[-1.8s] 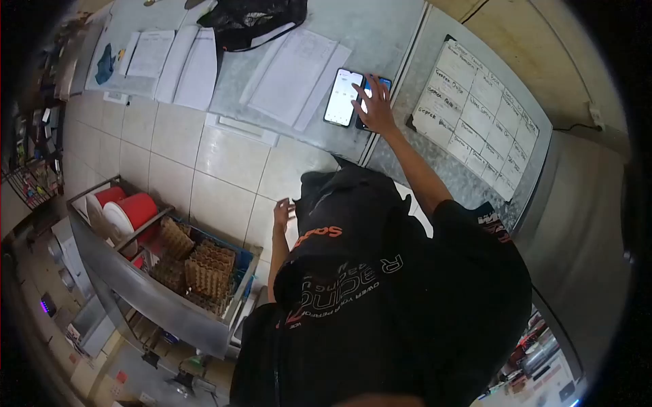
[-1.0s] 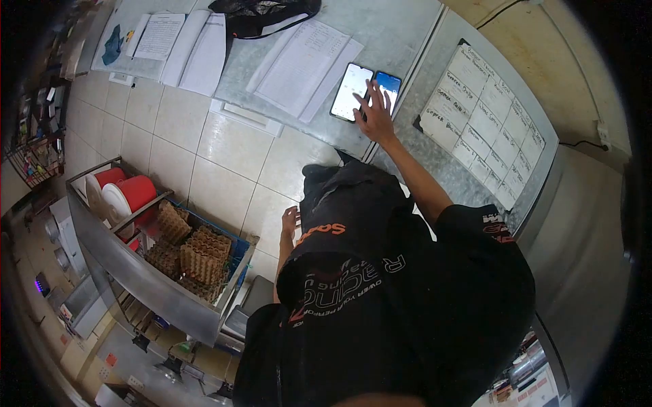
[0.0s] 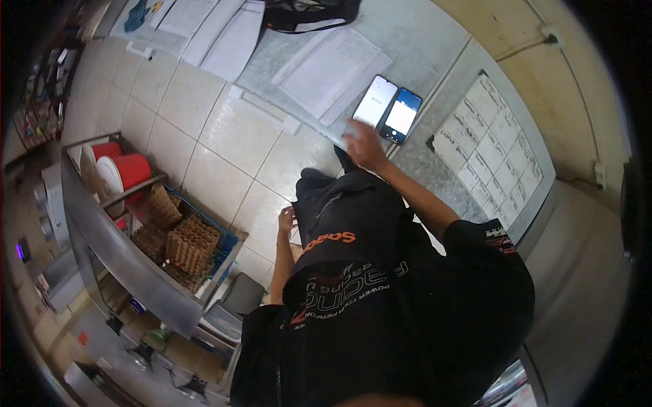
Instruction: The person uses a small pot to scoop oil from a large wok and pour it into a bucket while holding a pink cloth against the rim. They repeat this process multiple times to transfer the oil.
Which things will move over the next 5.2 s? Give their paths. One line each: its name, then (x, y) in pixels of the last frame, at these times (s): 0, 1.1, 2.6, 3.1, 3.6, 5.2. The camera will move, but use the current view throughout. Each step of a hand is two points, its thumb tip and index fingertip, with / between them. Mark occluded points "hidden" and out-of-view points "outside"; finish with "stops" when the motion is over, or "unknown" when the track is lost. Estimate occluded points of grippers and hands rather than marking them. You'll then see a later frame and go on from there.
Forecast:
left hand: (293, 208)/(293, 206) (216, 273)/(225, 267) (78, 163)/(83, 162) (78, 145)/(82, 146) (101, 163)/(105, 165) (361, 347)/(364, 341)
right hand: (350, 143)/(346, 136) (181, 213)/(181, 211) (113, 107)/(116, 107) (86, 100)/(88, 98) (75, 188)/(75, 190) (254, 296)/(254, 290)

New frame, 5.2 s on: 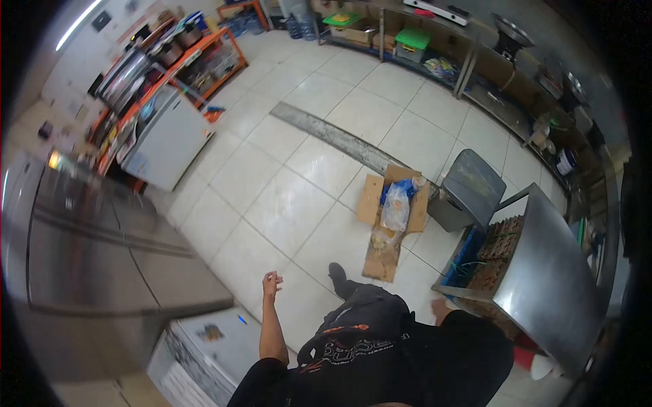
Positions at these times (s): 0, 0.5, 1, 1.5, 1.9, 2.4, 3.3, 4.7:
left hand: (278, 272)/(277, 273) (268, 192)/(274, 194) (329, 69)/(327, 72) (378, 70)/(376, 72) (480, 69)/(479, 72) (537, 100)/(534, 104) (585, 156)/(583, 156) (585, 149)/(583, 150)
right hand: (430, 297)/(429, 299) (360, 185)/(360, 183) (369, 175)/(369, 178) (453, 100)/(452, 101) (456, 120)/(453, 124) (529, 127)/(524, 129) (566, 157)/(562, 155) (586, 151)/(586, 151)

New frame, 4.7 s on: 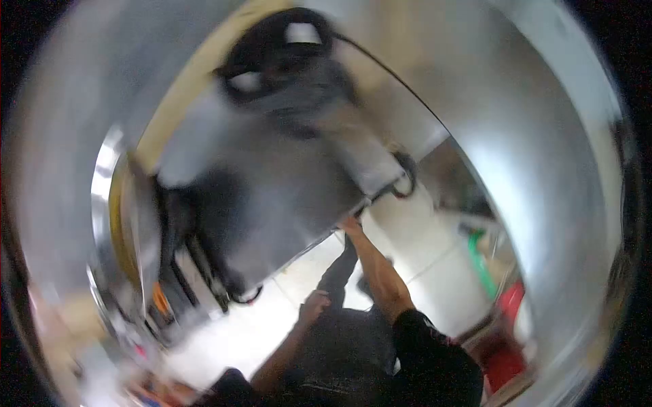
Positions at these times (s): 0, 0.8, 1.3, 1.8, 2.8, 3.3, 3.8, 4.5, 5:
blue and white metal bucket: hidden (333, 336) (241, 401) (174, 406) (136, 363) stops
left hand: (326, 298)/(327, 295) (278, 396)/(274, 392) outside outside (114, 383)/(112, 382) (114, 380)/(112, 377) (152, 401)/(154, 400) (216, 389)/(217, 382) (243, 370)/(243, 366)
right hand: (334, 219)/(333, 211) (287, 384)/(300, 381) outside outside (114, 387)/(118, 389) (115, 385)/(116, 384) (217, 401)/(220, 402) outside outside

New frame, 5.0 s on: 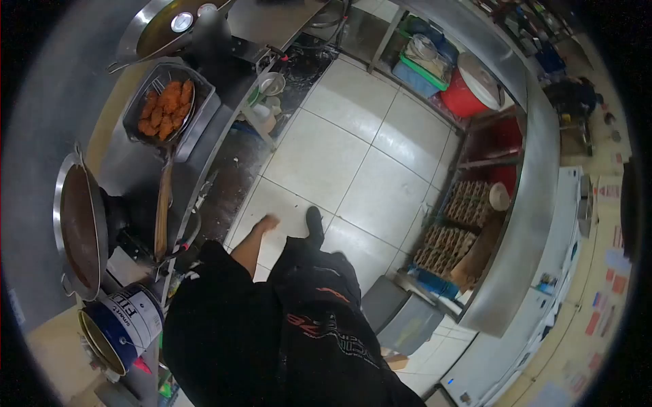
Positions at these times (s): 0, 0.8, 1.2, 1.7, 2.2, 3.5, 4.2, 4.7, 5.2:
small metal pot with black handle: (271, 83) (271, 83) (278, 79) (327, 49) (264, 123) (54, 237) (63, 268) (69, 286) (65, 267)
pink cloth: (142, 365) (142, 365) (142, 365) (142, 365) (142, 365) (142, 365) (140, 365) (148, 350) (147, 349)
left hand: (282, 222)/(278, 223) (306, 98)/(297, 102) (300, 89)/(297, 92) (347, 83)/(341, 86) (334, 168)/(312, 168) (136, 361)/(137, 355) (137, 364)/(133, 367) (142, 367)/(139, 358) (136, 357)/(135, 355)
right hand: (359, 316)/(358, 319) (402, 158)/(399, 163) (400, 154)/(398, 159) (362, 79)/(357, 83) (315, 162)/(311, 165) (57, 268)/(59, 263) (78, 313)/(83, 309) (89, 328)/(95, 330) (78, 309)/(83, 306)

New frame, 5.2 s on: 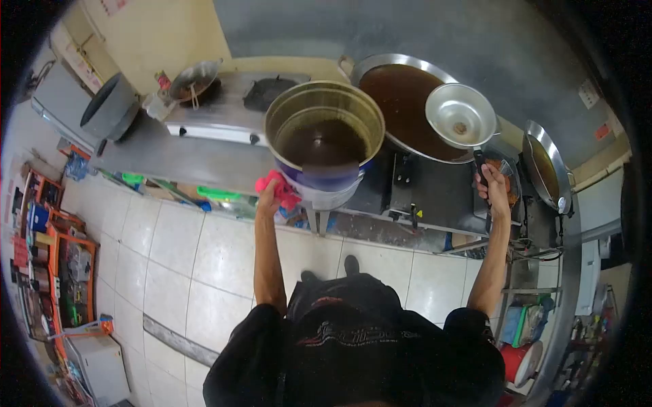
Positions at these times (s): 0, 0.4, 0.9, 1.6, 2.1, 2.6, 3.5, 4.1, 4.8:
small metal pot with black handle: (461, 116) (473, 108) (442, 111) (440, 99) (420, 91) (387, 102) (384, 92) (375, 89) (464, 93)
pink cloth: (278, 189) (270, 184) (275, 184) (266, 183) (262, 185) (254, 180) (245, 182) (253, 181) (266, 181)
left hand: (279, 178)/(280, 175) (267, 174)/(269, 168) (269, 172)/(270, 164) (261, 170)/(264, 165) (256, 171)/(259, 168) (246, 165)/(252, 163) (225, 170)/(242, 164) (242, 165)/(254, 170) (258, 170)/(260, 165)
right hand: (486, 163)/(482, 169) (486, 138)/(487, 136) (455, 125)/(457, 134) (473, 124)/(468, 138) (466, 120)/(459, 137) (440, 129)/(435, 149) (432, 121)/(430, 144) (420, 136)/(430, 144) (481, 122)/(473, 131)

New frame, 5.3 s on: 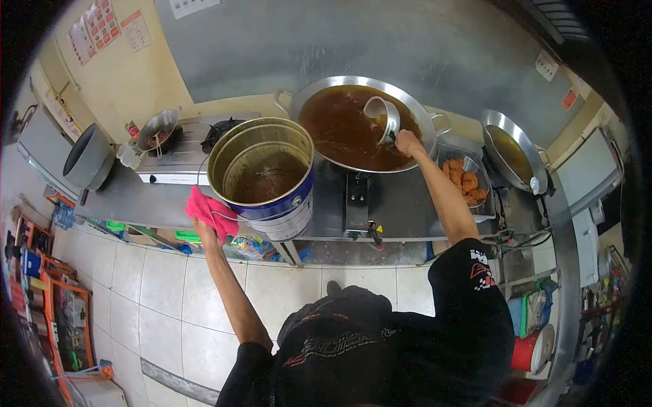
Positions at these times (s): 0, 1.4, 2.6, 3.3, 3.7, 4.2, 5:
small metal pot with black handle: (382, 120) (334, 96) (277, 120) (240, 149) (291, 102) (389, 103) (360, 116)
right hand: (396, 134)/(401, 142) (387, 115)/(386, 132) (325, 143)/(335, 162) (296, 173)/(310, 170) (341, 129)/(337, 145) (404, 122)/(408, 126) (393, 127)/(391, 140)

